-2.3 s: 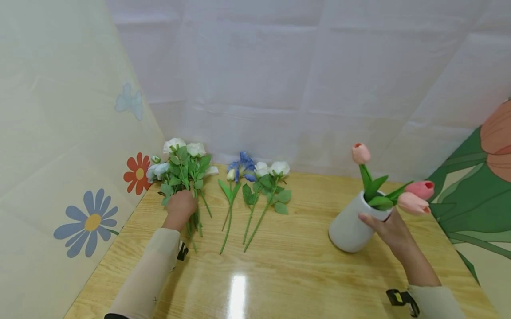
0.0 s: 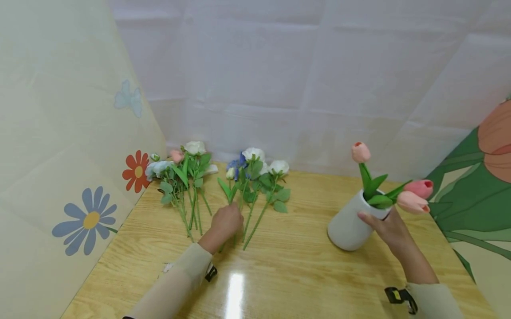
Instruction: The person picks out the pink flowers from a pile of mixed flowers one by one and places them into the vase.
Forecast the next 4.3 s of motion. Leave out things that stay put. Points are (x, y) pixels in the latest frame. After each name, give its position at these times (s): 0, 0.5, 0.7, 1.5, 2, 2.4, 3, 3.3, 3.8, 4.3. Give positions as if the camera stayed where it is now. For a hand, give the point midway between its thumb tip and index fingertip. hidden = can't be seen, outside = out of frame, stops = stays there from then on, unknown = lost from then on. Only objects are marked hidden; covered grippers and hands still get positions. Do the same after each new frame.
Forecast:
light pink tulip: (185, 179) (185, 179) (185, 179) (185, 179) (185, 179) (184, 178) (185, 179) (185, 178) (185, 177) (196, 174)
left hand: (248, 216) (246, 215) (237, 209) (203, 192) (200, 198) (201, 198) (200, 198) (200, 195) (199, 190) (209, 181)

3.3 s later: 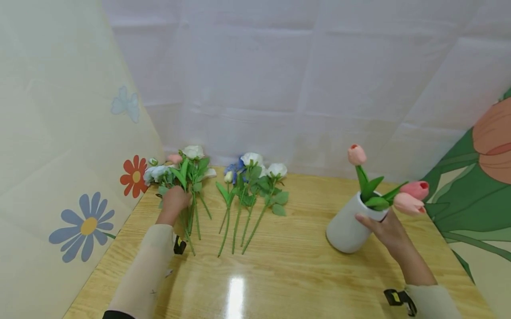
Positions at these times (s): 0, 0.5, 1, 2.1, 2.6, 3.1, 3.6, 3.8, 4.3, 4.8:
light pink tulip: (183, 182) (183, 181) (194, 177) (237, 168) (259, 162) (281, 160) (306, 153) (315, 149) (342, 142) (359, 137)
left hand: (198, 199) (197, 193) (207, 185) (252, 178) (273, 178) (296, 176) (320, 171) (329, 168) (357, 160) (375, 153)

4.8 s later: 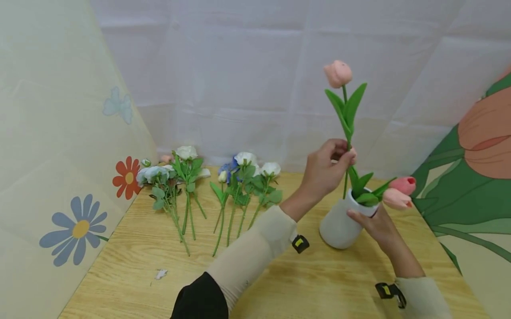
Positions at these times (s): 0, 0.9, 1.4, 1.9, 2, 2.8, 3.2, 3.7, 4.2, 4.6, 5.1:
light pink tulip: (349, 135) (369, 147) (358, 185) stops
left hand: (364, 150) (379, 162) (362, 191) (342, 207) (332, 208) (284, 200) (264, 198) (237, 198) (217, 199) (204, 200) (199, 199)

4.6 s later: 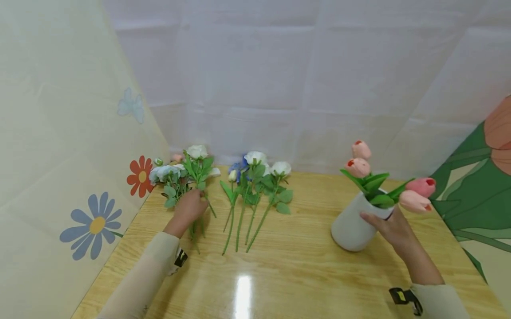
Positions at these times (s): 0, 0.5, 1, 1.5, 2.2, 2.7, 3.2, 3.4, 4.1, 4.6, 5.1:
white rose with leafy stem: (199, 182) (198, 182) (198, 181) (200, 176) (227, 180) (226, 186) (221, 190) (213, 191) stops
left hand: (214, 199) (209, 198) (209, 203) (210, 198) (233, 200) (238, 207) (237, 211) (230, 208) (208, 189) (207, 196) (211, 195)

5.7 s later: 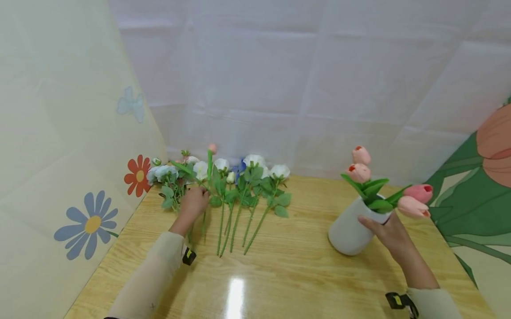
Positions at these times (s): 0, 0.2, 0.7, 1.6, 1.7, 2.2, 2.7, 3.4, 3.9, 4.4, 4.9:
light pink tulip: (209, 182) (215, 182) (229, 180) (250, 175) (251, 173) (259, 169) (273, 164) (301, 166) (326, 160) (356, 153) (370, 148)
left hand: (218, 197) (224, 197) (238, 195) (257, 190) (260, 189) (272, 189) (288, 190) (318, 192) (343, 190) (373, 184) (385, 175)

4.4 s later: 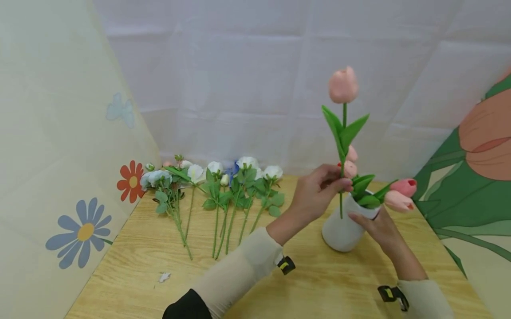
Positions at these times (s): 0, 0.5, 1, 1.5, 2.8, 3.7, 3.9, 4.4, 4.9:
light pink tulip: (343, 151) (357, 145) (362, 139) (375, 149) (364, 175) (372, 192) stops
left hand: (360, 180) (371, 171) (378, 165) (384, 171) (381, 186) (330, 196) (313, 194) (285, 193) (265, 188)

